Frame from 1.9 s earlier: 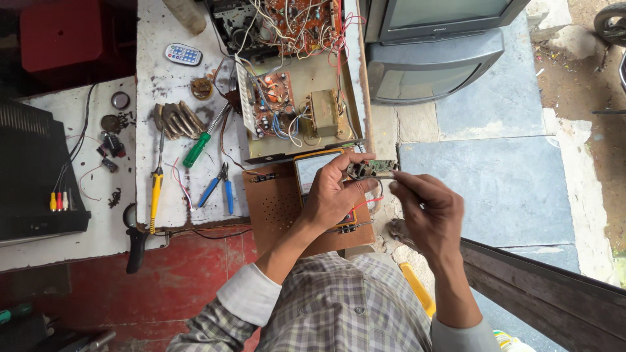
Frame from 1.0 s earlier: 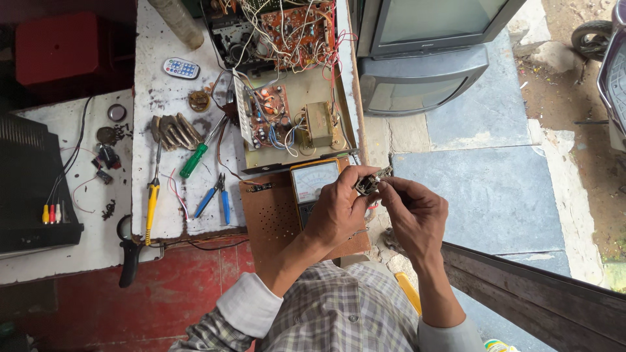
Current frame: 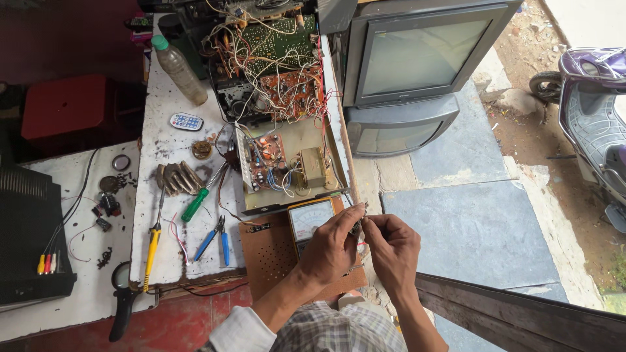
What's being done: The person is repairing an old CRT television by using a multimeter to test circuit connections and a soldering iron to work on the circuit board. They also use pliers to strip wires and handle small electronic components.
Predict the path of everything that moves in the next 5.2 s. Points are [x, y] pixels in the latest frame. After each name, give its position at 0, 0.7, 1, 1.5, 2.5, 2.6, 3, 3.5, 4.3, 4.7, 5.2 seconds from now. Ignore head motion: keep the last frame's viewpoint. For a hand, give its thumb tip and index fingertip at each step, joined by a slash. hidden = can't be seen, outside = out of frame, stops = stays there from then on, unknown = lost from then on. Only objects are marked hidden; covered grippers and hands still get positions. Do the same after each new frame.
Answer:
small circuit board module with black faceplate and wires: [358, 225] [376, 209] [386, 197] [380, 193] [386, 184] [386, 184] [385, 203] [380, 216] [380, 222] [369, 203] [366, 184]
left hand: [353, 233]/[361, 207] [365, 196]/[364, 185] [365, 199]/[369, 177] [360, 193]/[367, 174] [364, 183]/[372, 167] [364, 183]/[372, 168] [352, 188]/[353, 174] [356, 206]/[366, 198] [359, 216]/[367, 209] [361, 210]/[364, 194] [353, 195]/[355, 176]
right hand: [367, 220]/[364, 222] [393, 228]/[406, 200] [418, 201]/[408, 194] [408, 184]/[393, 190] [412, 175]/[397, 180] [411, 176]/[397, 180] [403, 210]/[397, 195] [395, 222]/[391, 208] [400, 219]/[399, 203] [410, 213]/[409, 207] [403, 236]/[404, 228]

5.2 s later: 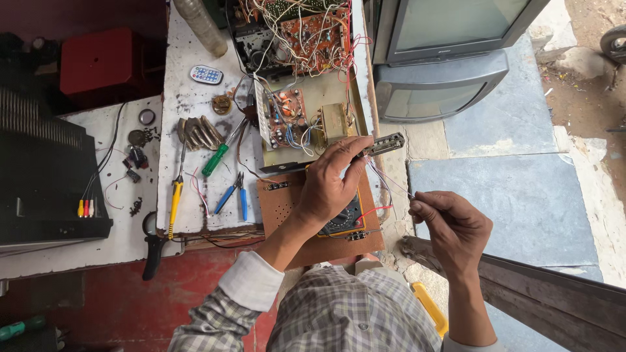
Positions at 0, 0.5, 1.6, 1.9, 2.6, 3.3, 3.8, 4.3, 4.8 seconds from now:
blue-handled wire cutter pliers: [237, 192] [237, 192] [237, 192] [224, 199] [295, 209] [380, 236] [401, 231] [405, 230] [344, 202]
left hand: [365, 158]/[368, 137] [364, 165]/[367, 148] [228, 238]/[229, 239] [173, 254]/[178, 254] [210, 227]/[211, 230] [356, 203]/[357, 204] [395, 204]/[395, 209] [395, 202]/[396, 209] [300, 232]/[300, 237]
right hand: [418, 204]/[420, 196] [430, 201]/[430, 193] [265, 197]/[269, 204] [224, 211]/[238, 194] [286, 206]/[281, 192] [367, 243]/[366, 220] [386, 235]/[388, 215] [393, 232]/[390, 218] [333, 211]/[334, 186]

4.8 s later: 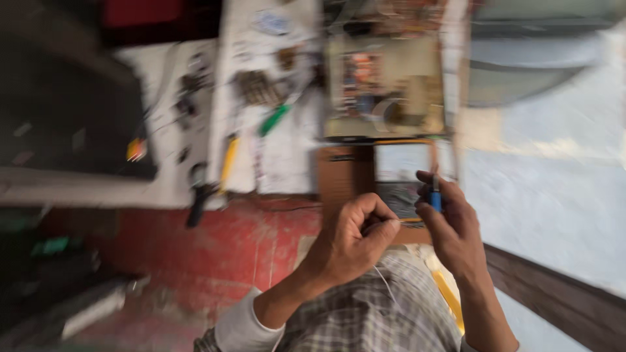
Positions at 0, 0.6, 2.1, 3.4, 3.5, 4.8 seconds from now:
small circuit board module with black faceplate and wires: hidden [246, 251] hidden hidden hidden [295, 249]
blue-handled wire cutter pliers: [434, 197] [274, 169] [488, 245] [499, 240] [498, 240] [349, 199]
left hand: [395, 224]/[391, 228] [240, 228]/[241, 232] [429, 223]/[434, 207] [503, 215]/[503, 217] [504, 215]/[503, 218] [293, 231]/[301, 222]
right hand: [420, 204]/[423, 176] [280, 172]/[283, 158] [458, 246]/[458, 229] [482, 234]/[481, 218] [482, 233]/[481, 217] [341, 218]/[355, 178]

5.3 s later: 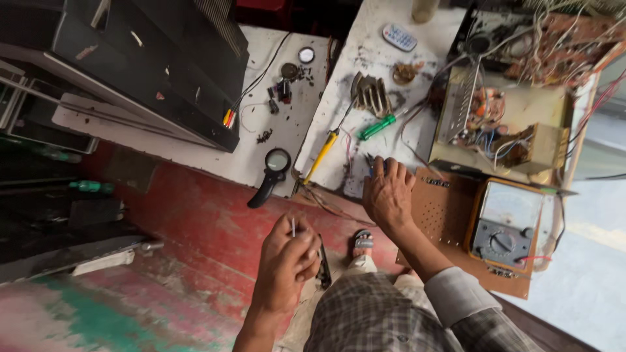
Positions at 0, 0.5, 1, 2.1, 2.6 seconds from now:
small circuit board module with black faceplate and wires: [324, 268] [314, 253] hidden hidden hidden
small round tin of brown soldering flux: [403, 73] [405, 89] [407, 109] [585, 247] [580, 246]
left hand: [306, 234]/[303, 234] [299, 238]/[298, 235] [330, 213]/[325, 211] [617, 244]/[611, 236] [615, 245]/[606, 237]
right hand: [364, 181]/[376, 162] [402, 66]/[412, 33] [399, 127]/[431, 83] [566, 257]/outside [563, 257]/outside

